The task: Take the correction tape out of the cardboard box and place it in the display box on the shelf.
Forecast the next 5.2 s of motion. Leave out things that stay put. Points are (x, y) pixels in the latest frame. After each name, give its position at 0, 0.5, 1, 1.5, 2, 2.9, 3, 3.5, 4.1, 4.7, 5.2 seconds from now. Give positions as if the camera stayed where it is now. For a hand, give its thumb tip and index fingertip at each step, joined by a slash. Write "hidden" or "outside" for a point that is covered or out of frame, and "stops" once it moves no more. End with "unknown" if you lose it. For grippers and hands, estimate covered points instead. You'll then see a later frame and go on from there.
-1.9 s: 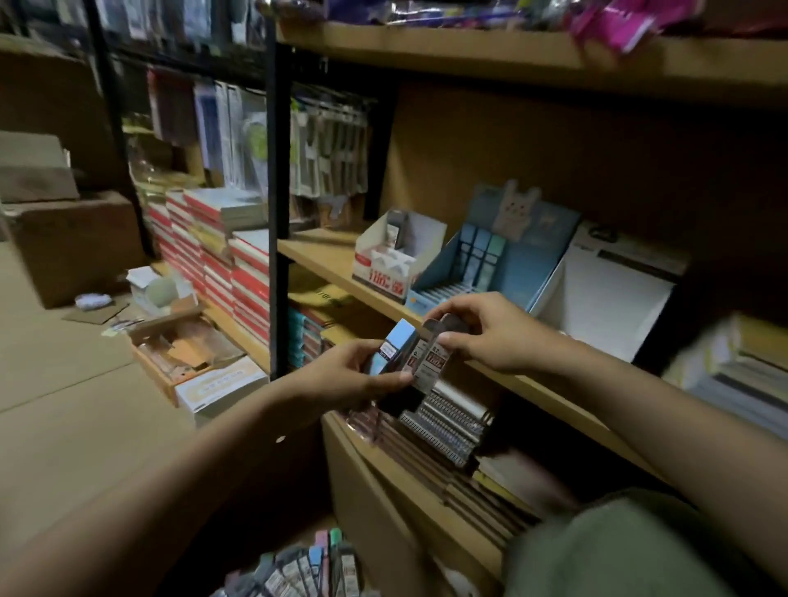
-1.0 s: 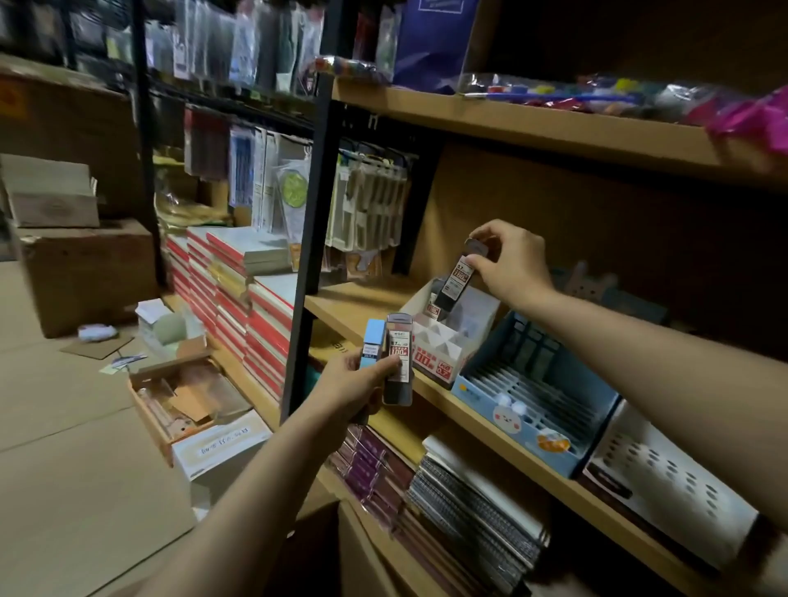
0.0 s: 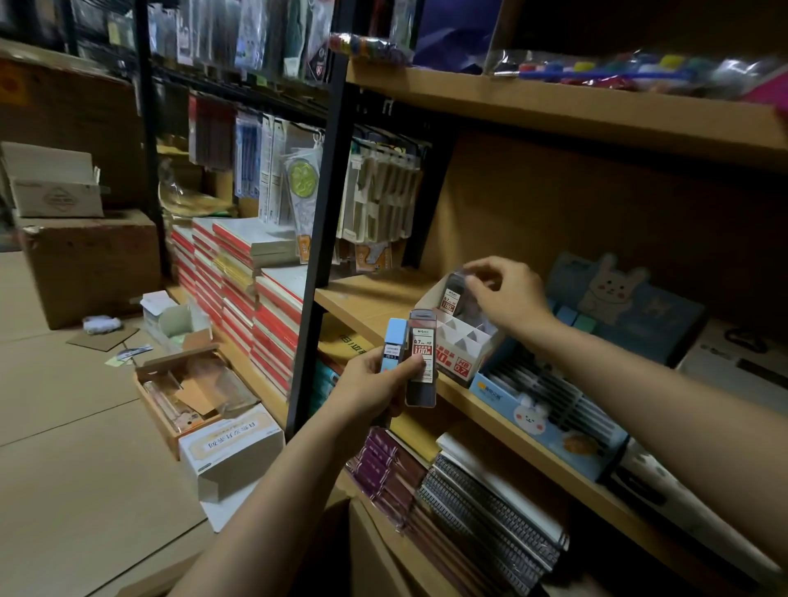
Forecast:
dark gray case with white label: (421, 358) (484, 347) (490, 280) (475, 306) stops
slim blue case: (392, 353) (427, 357) (419, 371) (429, 378) (444, 370) (562, 330) (553, 328) (534, 329) stops
left hand: (421, 354)/(424, 362) (464, 360)/(472, 357) (425, 366)/(433, 353) (432, 372)/(440, 362) (447, 370)/(445, 351) (536, 445)/(541, 387) (531, 443)/(540, 387) (528, 442)/(539, 385) (493, 454)/(498, 424) outside outside
right hand: (468, 276)/(462, 265) (501, 323)/(506, 296) (502, 261)/(505, 249) (479, 290)/(482, 282) (474, 301)/(474, 292) (568, 317)/(577, 293) (562, 314)/(571, 293) (537, 322)/(548, 301) (546, 382)/(555, 356) outside outside

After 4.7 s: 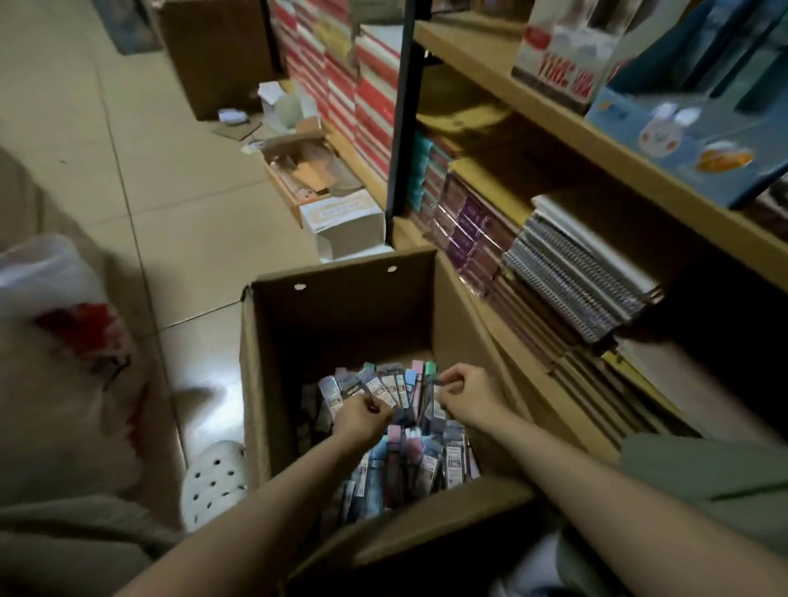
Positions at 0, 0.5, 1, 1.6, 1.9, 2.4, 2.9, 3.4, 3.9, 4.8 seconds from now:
slim pink case: (394, 453) (394, 453) (407, 426) (356, 427) (362, 425) (397, 416) (373, 419) (378, 386) (461, 204) (542, 37)
slim blue case: hidden (381, 438) (381, 438) (380, 443) (389, 443) (411, 421) (387, 421) (393, 389) (483, 211) (569, 43)
dark gray case with white label: (427, 468) (427, 468) (427, 468) (427, 468) (427, 468) (427, 468) (419, 472) (414, 395) (541, 194) outside
left hand: (387, 413)/(386, 421) (393, 458)/(374, 442) (383, 425)/(371, 425) (354, 429)/(354, 429) (360, 427)/(362, 430) (405, 422)/(405, 421) (385, 425)/(381, 423) (393, 397)/(393, 396) (474, 233)/(474, 218) (561, 64)/(571, 44)
right hand: (438, 394)/(435, 385) (397, 440)/(412, 430) (408, 412)/(412, 416) (375, 450)/(384, 418) (386, 439)/(392, 417) (415, 407)/(417, 391) (419, 479)/(417, 426) (417, 385)/(419, 365) (542, 170)/(563, 135) outside

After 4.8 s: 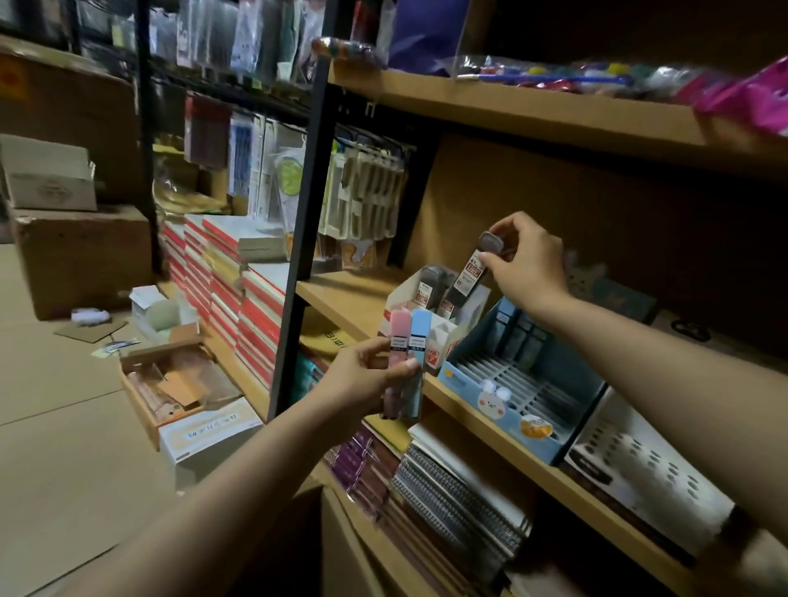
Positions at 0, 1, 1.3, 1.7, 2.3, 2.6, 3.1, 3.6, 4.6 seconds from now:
slim pink case: (396, 357) (405, 357) (437, 368) (451, 360) (449, 362) (450, 362) (484, 374) (582, 346) (569, 359)
slim blue case: (416, 358) (424, 360) (481, 363) (540, 320) (516, 332) stops
dark gray case with white label: (469, 275) (446, 300) stops
left hand: (413, 364)/(418, 346) (420, 365)/(425, 348) (450, 367)/(461, 360) (453, 375)/(464, 368) (449, 373)/(466, 363) (452, 376)/(471, 365) (491, 373)/(504, 371) (509, 437)/(518, 386) (500, 447)/(519, 393)
right hand: (480, 251)/(490, 234) (430, 309)/(432, 296) (484, 337)/(493, 314) (544, 299)/(558, 279) (518, 321)/(529, 306) (528, 311)/(539, 287) (500, 346)/(501, 327) (586, 325)/(598, 312) (570, 341)/(581, 331)

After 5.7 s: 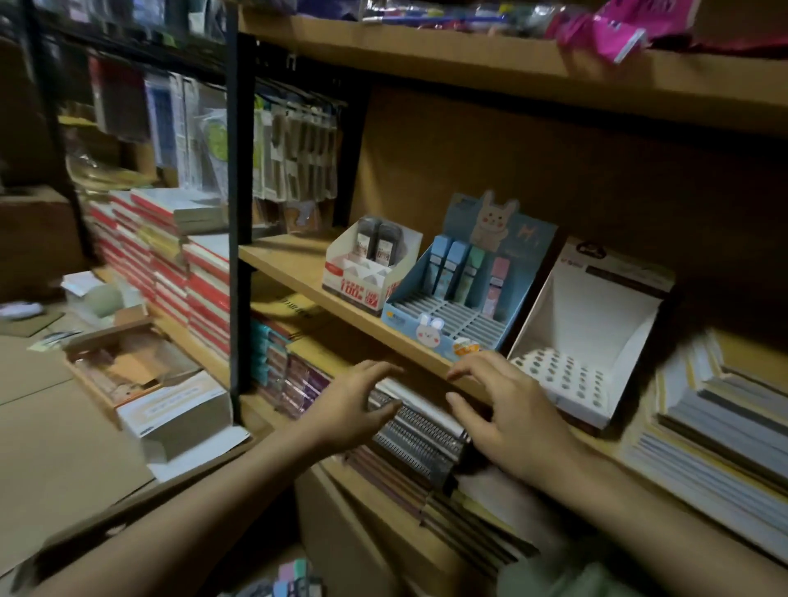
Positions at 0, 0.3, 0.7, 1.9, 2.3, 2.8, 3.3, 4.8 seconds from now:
slim pink case: hidden outside outside outside outside outside outside (372, 287)
slim green case: hidden outside outside outside outside outside outside (384, 300)
dark gray case with white label: hidden outside outside outside outside outside outside (466, 247)
left hand: (402, 401)/(408, 373) (253, 566)/(254, 576) outside outside outside outside outside (392, 300)/(384, 287)
right hand: (447, 390)/(445, 377) (322, 541)/(316, 540) outside outside outside outside/(243, 592) outside/(229, 586) (475, 221)/(485, 203)

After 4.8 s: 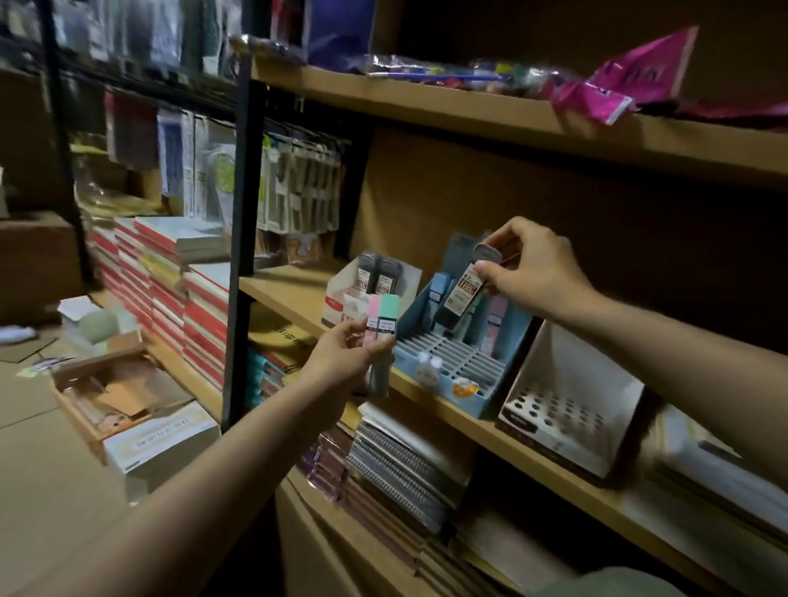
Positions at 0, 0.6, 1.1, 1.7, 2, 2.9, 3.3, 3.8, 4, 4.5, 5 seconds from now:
slim pink case: (372, 326) (326, 314) (335, 327) (400, 346) (408, 346) (409, 341) (409, 342) (408, 339) (424, 338) (513, 312) (510, 329)
slim green case: (384, 340) (341, 328) (348, 342) (444, 339) (495, 306) (479, 306) (478, 315) stops
dark gray case with white label: (465, 289) (391, 269) (383, 283) stops
left hand: (392, 340)/(383, 326) (344, 323)/(336, 313) (352, 336)/(345, 324) (408, 344)/(415, 340) (410, 349)/(420, 334) (406, 342)/(415, 335) (406, 344)/(415, 336) (405, 342)/(413, 332) (422, 341)/(432, 331) (463, 407)/(467, 361) (460, 418)/(467, 366)
right hand: (474, 264)/(484, 247) (397, 248)/(405, 239) (386, 268)/(392, 249) (451, 321)/(460, 298) (496, 290)/(511, 271) (479, 290)/(491, 275) (483, 295)/(492, 287) (476, 293)/(483, 274) (429, 314)/(433, 288) (514, 296)/(520, 276) (509, 315)/(515, 300)

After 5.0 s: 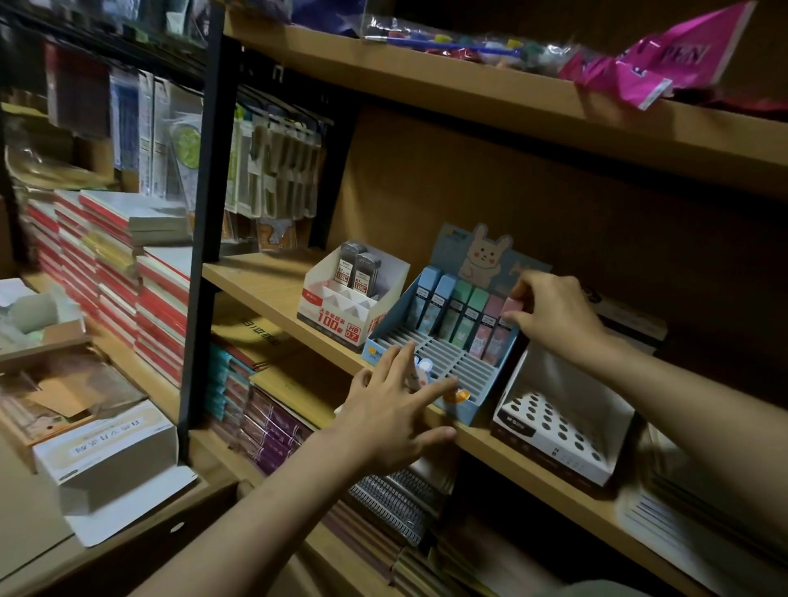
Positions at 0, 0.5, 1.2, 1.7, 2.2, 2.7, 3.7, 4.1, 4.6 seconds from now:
left hand: (452, 427)/(459, 370) (450, 440)/(464, 375) outside outside outside outside outside outside outside
right hand: (502, 315)/(509, 300) (509, 315)/(514, 314) outside outside outside outside outside outside outside

